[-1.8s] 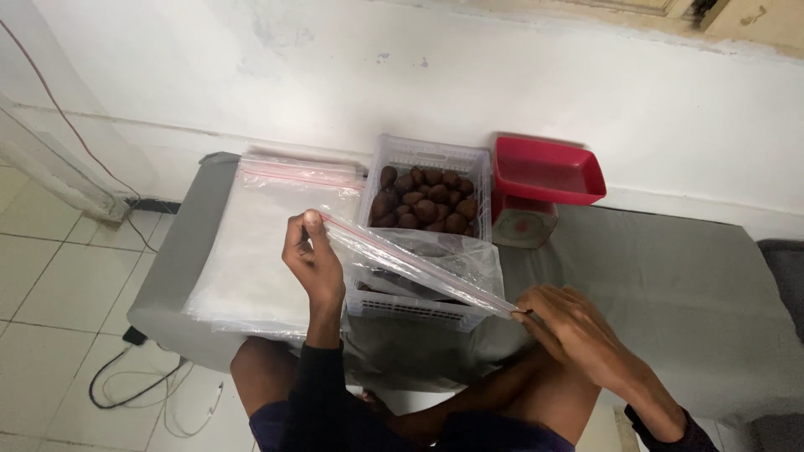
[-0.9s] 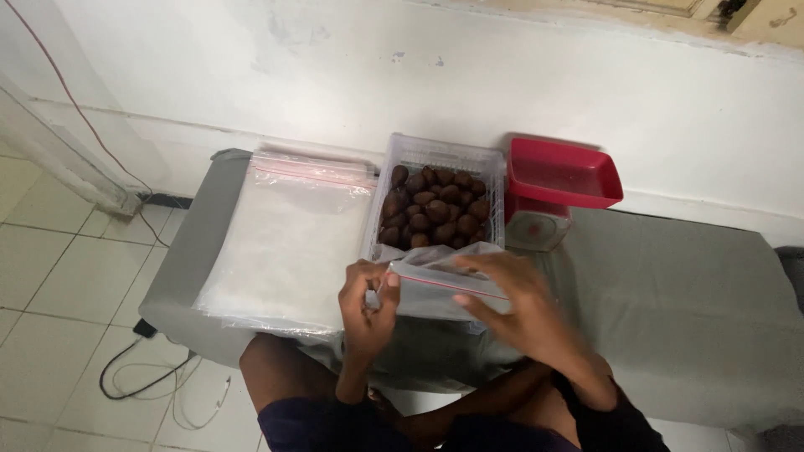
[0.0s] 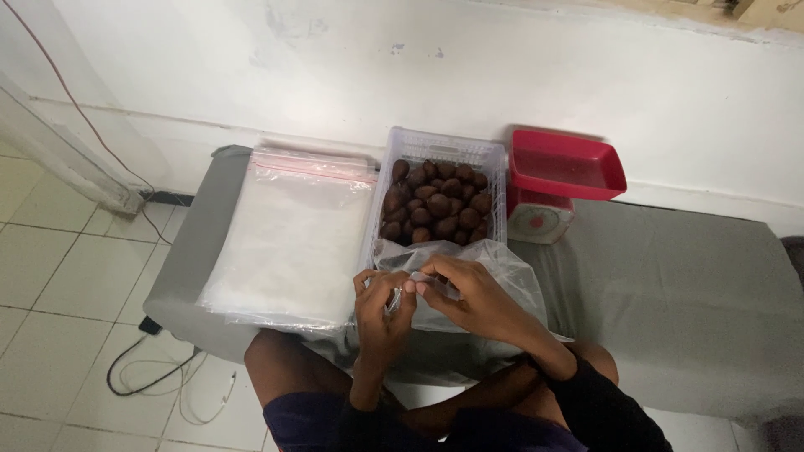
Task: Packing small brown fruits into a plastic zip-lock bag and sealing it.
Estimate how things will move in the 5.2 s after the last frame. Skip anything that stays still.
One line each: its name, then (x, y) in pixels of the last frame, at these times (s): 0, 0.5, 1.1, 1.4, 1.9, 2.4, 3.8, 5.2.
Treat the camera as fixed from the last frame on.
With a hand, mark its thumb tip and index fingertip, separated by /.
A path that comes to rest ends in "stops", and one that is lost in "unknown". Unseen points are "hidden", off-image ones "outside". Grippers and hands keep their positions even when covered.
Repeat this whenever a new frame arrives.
left hand: (412, 281)/(415, 285) (405, 278)/(414, 288) (413, 280)/(420, 285) (413, 283)/(417, 286) (417, 290)/(420, 296) (415, 292)/(420, 296) (410, 280)/(415, 292) (426, 299)/(426, 295)
right hand: (418, 287)/(417, 290) (421, 283)/(418, 288) (421, 287)/(426, 296) (426, 289)/(425, 292) (419, 298)/(422, 302) (421, 294)/(428, 304) (426, 290)/(399, 271) (436, 304)/(409, 291)

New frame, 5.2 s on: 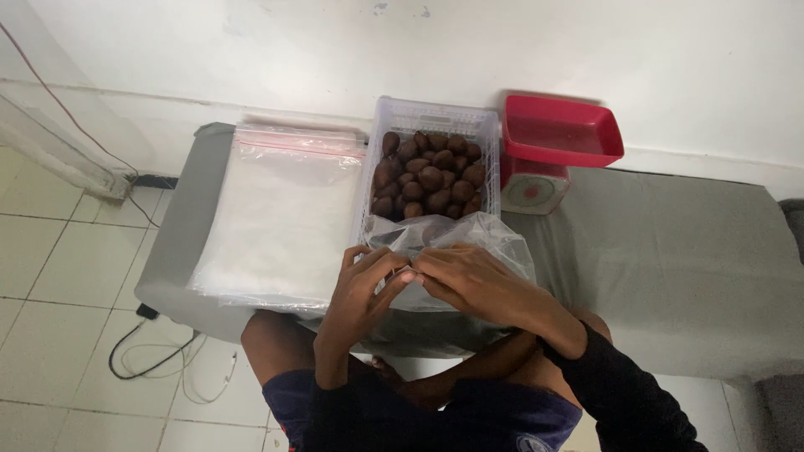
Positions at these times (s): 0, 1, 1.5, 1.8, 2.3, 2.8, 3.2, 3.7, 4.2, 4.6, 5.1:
left hand: (414, 275)/(415, 270) (392, 255)/(402, 260) (411, 260)/(415, 268) (406, 258)/(409, 265) (404, 261)/(411, 268) (399, 260)/(408, 267) (384, 257)/(393, 261) (407, 261)/(415, 267) (397, 256)/(405, 263) (398, 259)/(407, 265) (366, 252)/(380, 258)
right hand: (426, 279)/(398, 267) (431, 270)/(436, 280) (418, 273)/(422, 272) (412, 269)/(417, 272) (411, 273)/(420, 281) (422, 277)/(428, 288) (434, 284)/(442, 294) (413, 272)/(417, 270) (405, 268)/(417, 279) (422, 276)/(437, 289) (446, 288)/(463, 299)

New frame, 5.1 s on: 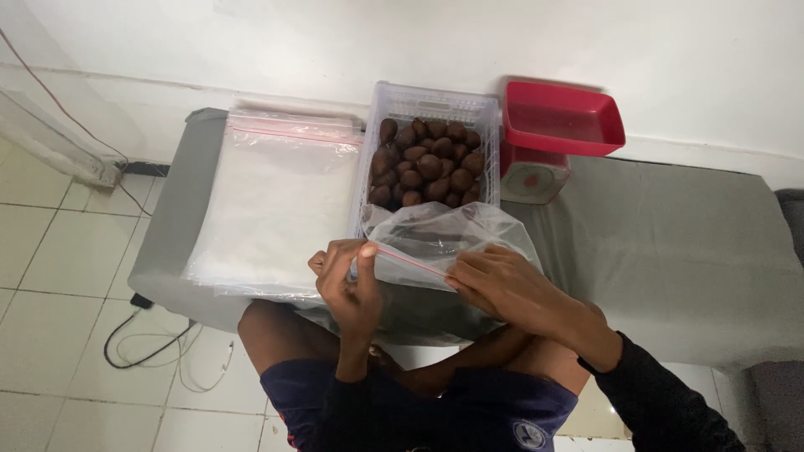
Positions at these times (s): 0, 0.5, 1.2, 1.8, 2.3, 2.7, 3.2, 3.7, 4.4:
left hand: (367, 243)/(381, 249) (392, 248)/(399, 258) (392, 246)/(403, 255) (355, 245)/(369, 251) (420, 271)/(423, 259) (406, 252)/(408, 269) (412, 278)/(411, 291) (378, 265)/(382, 274) (328, 217)/(350, 241)
right hand: (448, 280)/(464, 290) (415, 270)/(417, 261) (413, 266)/(428, 275) (440, 276)/(454, 285) (460, 265)/(462, 271) (470, 264)/(463, 271) (475, 284)/(470, 298) (495, 270)/(500, 288) (530, 266)/(548, 277)

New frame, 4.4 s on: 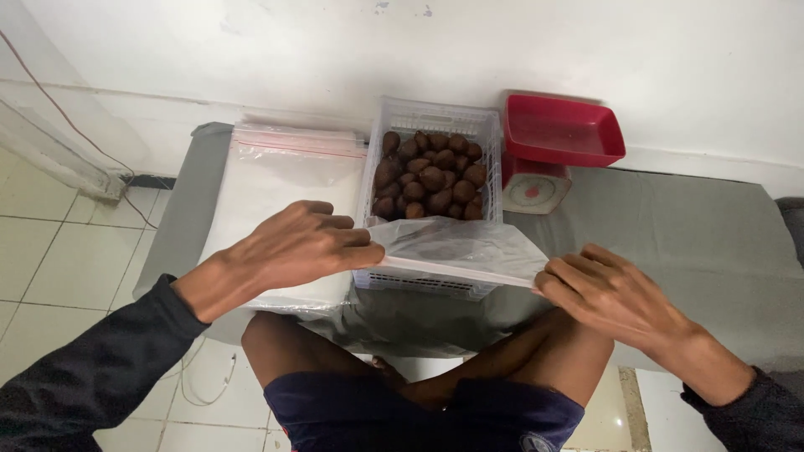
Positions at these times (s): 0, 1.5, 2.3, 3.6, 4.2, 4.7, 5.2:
clear zip-lock bag with brown fruits: (455, 251) (464, 229) (454, 201) (468, 169) (596, 161) (662, 206) (610, 229)
left hand: (338, 229)/(360, 253) (421, 183)/(382, 185) (439, 135)/(394, 139) (434, 81)/(383, 72) unknown
right hand: (539, 276)/(557, 287) (619, 237)/(630, 239) (497, 219)/(489, 199) (534, 190)/(520, 180) (691, 184)/(670, 179) (719, 228)/(708, 223) (706, 246)/(692, 246)

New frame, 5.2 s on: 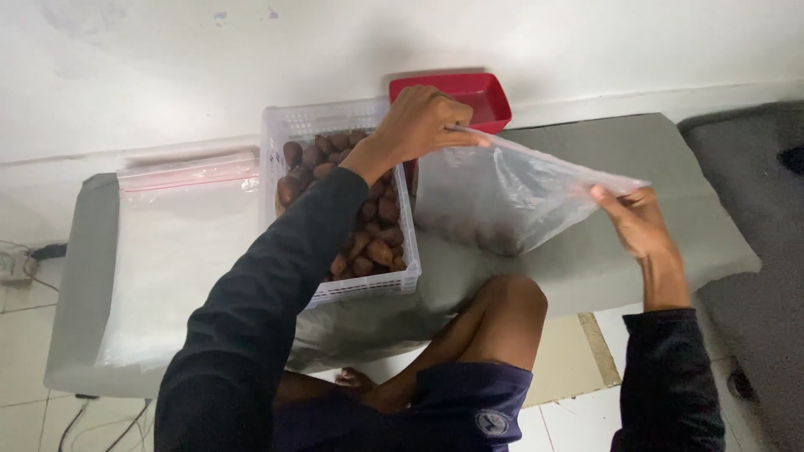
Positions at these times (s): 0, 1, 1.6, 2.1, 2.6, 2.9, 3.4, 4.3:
left hand: (487, 143)/(441, 132) (426, 138)/(422, 91) (427, 166)/(433, 142) (425, 157)/(427, 148) (421, 150)/(427, 149) (425, 148)/(423, 133) (432, 171)/(438, 147) (434, 148)/(442, 136)
right hand: (589, 190)/(583, 191) (617, 185)/(618, 158) (602, 213)/(601, 186) (603, 205)/(599, 191) (612, 211)/(611, 197) (615, 204)/(626, 195) (595, 215)/(594, 188) (600, 206)/(596, 194)

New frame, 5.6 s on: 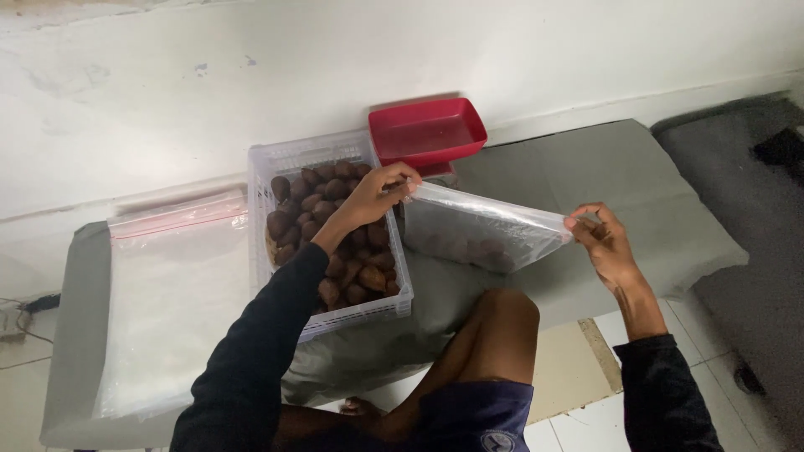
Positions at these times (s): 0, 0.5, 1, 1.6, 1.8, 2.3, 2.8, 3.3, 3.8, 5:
left hand: (417, 181)/(424, 178) (418, 196)/(424, 185) (414, 191)/(422, 187) (417, 203)/(423, 187) (416, 198)/(424, 188) (415, 191)/(421, 192) (417, 190)/(426, 191) (422, 199)/(428, 197) (423, 209)/(429, 202) (429, 203)/(426, 212)
right hand: (566, 222)/(568, 212) (557, 242)/(557, 223) (557, 237)/(550, 231) (546, 240)/(543, 225) (543, 249)/(544, 230) (546, 242)/(543, 234) (550, 233)/(550, 224) (546, 231)/(538, 230) (534, 252)/(536, 230) (538, 251)/(534, 240)

